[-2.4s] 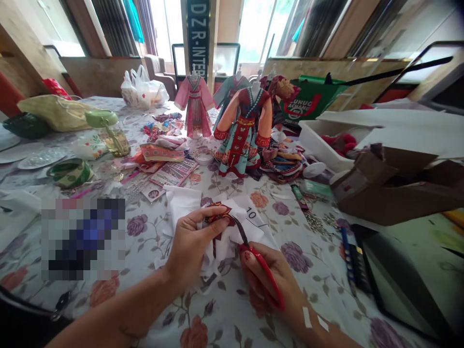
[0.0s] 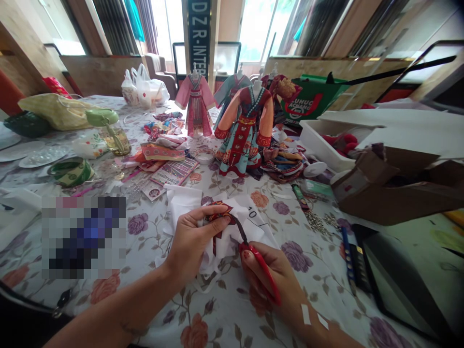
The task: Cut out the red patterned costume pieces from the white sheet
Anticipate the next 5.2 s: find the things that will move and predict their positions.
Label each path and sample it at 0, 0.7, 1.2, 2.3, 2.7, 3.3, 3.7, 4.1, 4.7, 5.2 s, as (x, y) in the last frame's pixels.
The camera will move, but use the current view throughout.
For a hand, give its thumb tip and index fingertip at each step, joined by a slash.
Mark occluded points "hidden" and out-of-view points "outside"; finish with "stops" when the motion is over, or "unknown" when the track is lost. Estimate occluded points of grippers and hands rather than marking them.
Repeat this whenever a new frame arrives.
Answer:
red-handled scissors: (251, 251) (252, 252) (252, 252) (253, 251) (253, 251) (254, 251) (253, 251) (252, 251) (274, 239) (277, 233)
white sheet with red patterned costume piece: (220, 221) (221, 222) (221, 221) (222, 221) (222, 221) (222, 221) (222, 221) (222, 221) (218, 211) (230, 228)
left hand: (232, 218)/(227, 207) (232, 218)/(229, 208) (232, 218)/(230, 209) (232, 218)/(230, 207) (233, 218)/(231, 208) (233, 218)/(231, 208) (233, 218)/(231, 207) (232, 219)/(231, 208) (217, 202)/(220, 181) (240, 230)/(238, 212)
right hand: (240, 246)/(247, 267) (241, 245)/(248, 268) (241, 247)/(250, 269) (242, 244)/(250, 269) (242, 245)/(249, 268) (242, 245)/(251, 269) (242, 245)/(250, 269) (241, 244)/(250, 268) (258, 230)/(266, 253) (253, 236)/(258, 233)

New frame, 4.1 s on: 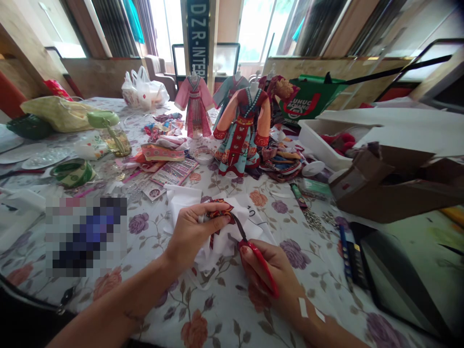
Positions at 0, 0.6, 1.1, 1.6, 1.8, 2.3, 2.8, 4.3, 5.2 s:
red-handled scissors: (250, 248) (272, 236) (275, 230) (267, 230) (269, 230) (278, 223) (275, 226) (256, 252) (255, 252)
white sheet with red patterned costume piece: (220, 219) (217, 209) (229, 226) (233, 236) (237, 234) (241, 229) (238, 230) (221, 210) (221, 213)
left hand: (230, 217)/(230, 207) (216, 201)/(218, 180) (238, 228)/(236, 210) (242, 228)/(252, 224) (249, 241)/(258, 223) (239, 241)/(241, 247) (246, 248)/(248, 242) (228, 214)/(229, 208) (231, 219)/(231, 204)
right hand: (239, 241)/(249, 265) (256, 227)/(264, 250) (251, 234)/(256, 231) (243, 235)/(253, 234) (245, 235)/(256, 234) (252, 226)/(263, 226) (250, 228)/(259, 229) (244, 254)/(258, 272) (241, 257)/(253, 270)

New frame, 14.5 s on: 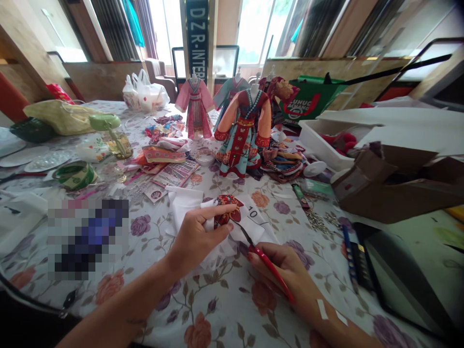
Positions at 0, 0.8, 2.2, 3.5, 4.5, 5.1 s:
red-handled scissors: (259, 253) (259, 253) (258, 254) (258, 253) (277, 237) (279, 226)
white sheet with red patterned costume piece: (224, 217) (224, 216) (224, 218) (224, 217) (218, 213) (230, 225)
left hand: (232, 224)/(237, 205) (231, 224)/(237, 205) (232, 226)/(238, 209) (233, 226)/(238, 207) (227, 216)/(223, 187) (230, 239)/(239, 198)
right hand: (242, 257)/(259, 273) (243, 256)/(258, 273) (242, 258)/(256, 273) (241, 259)/(258, 273) (261, 229)/(268, 250) (261, 227)/(261, 225)

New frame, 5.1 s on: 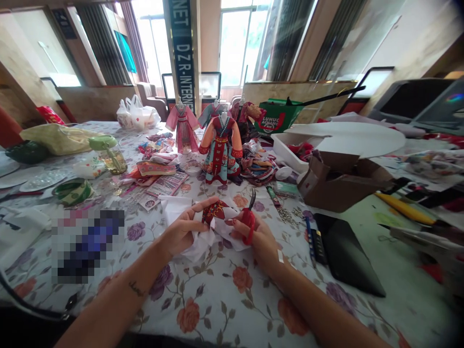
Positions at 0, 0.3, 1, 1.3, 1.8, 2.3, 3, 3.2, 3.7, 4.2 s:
red-handled scissors: (248, 217) (258, 213) (224, 193) (226, 196) (226, 199) (213, 215) (222, 200) (218, 201) (243, 211) (256, 205)
white sheet with red patterned costume piece: (212, 219) (221, 227) (214, 229) (206, 222) (212, 230) (211, 238) (211, 237) (211, 237) (205, 230) (214, 229)
left hand: (211, 229)/(217, 197) (219, 239)/(227, 209) (216, 229)/(218, 205) (193, 201)/(192, 190) (207, 215)/(207, 205) (219, 237)/(212, 210) (215, 229)/(220, 229) (215, 229)/(221, 227) (210, 219)/(213, 205) (217, 225)/(219, 215)
right hand: (234, 218)/(237, 219) (240, 217)/(248, 215) (222, 199)/(227, 197) (223, 203)/(230, 204) (222, 206)/(230, 204) (219, 222)/(219, 220) (214, 209)/(220, 204) (211, 206)/(216, 201) (221, 223)/(234, 213) (231, 211)/(240, 211)

